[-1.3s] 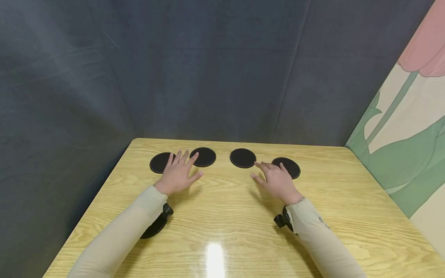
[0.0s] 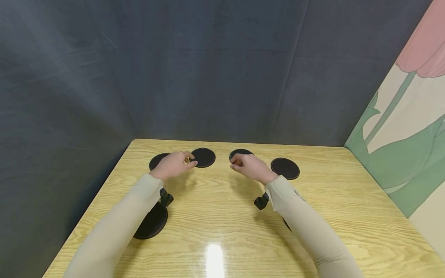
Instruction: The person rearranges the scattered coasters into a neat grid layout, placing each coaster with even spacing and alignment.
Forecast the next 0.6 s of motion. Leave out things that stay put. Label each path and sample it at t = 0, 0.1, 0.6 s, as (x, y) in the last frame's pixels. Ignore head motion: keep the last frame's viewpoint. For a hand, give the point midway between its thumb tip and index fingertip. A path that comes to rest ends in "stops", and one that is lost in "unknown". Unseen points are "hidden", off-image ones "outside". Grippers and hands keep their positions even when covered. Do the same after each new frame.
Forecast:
left hand: (201, 160) (201, 156) (197, 146)
right hand: (235, 165) (231, 161) (221, 149)

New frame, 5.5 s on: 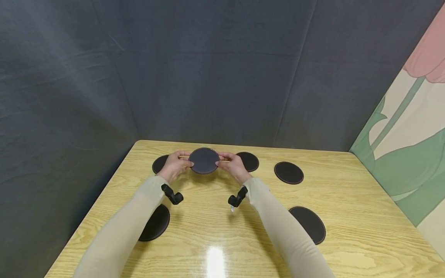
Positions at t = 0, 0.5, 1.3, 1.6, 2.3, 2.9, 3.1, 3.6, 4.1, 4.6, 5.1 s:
small round black coaster: (204, 161) (205, 164) (205, 168) stops
left hand: (197, 158) (198, 162) (198, 167) (199, 167) (199, 169) (199, 169) (199, 169) (199, 166) (209, 160) (223, 158) (230, 155)
right hand: (221, 158) (221, 162) (221, 166) (221, 167) (221, 168) (221, 169) (221, 169) (221, 168) (226, 162) (244, 156) (262, 156)

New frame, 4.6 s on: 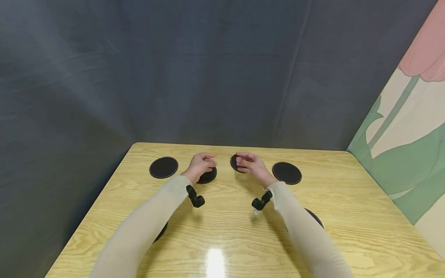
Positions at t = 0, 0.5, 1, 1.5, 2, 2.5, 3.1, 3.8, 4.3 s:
left hand: (221, 159) (228, 156) (237, 159) (238, 159) (239, 160) (239, 160) (234, 157) stops
right hand: (242, 157) (260, 157) (264, 159) (264, 160) (260, 160) (259, 160) (257, 157) stops

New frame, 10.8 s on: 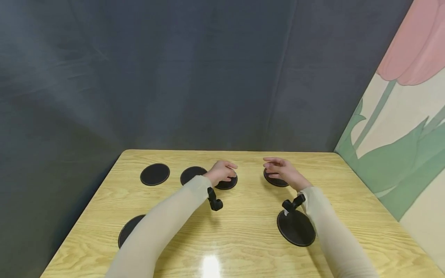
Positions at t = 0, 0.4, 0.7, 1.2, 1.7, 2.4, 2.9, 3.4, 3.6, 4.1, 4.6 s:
small round black coaster: (277, 176) (277, 176) (277, 176) (277, 176) (277, 175) (278, 175) (272, 171) (262, 167) (257, 166) (250, 165) (247, 167)
left hand: (242, 171) (258, 166) (265, 166) (272, 172) (273, 173) (275, 174) (268, 171) (255, 165) (250, 164) (243, 163) (239, 166)
right hand: (270, 162) (289, 162) (296, 165) (295, 169) (294, 170) (295, 170) (291, 169) (280, 165) (276, 164) (269, 162) (266, 166)

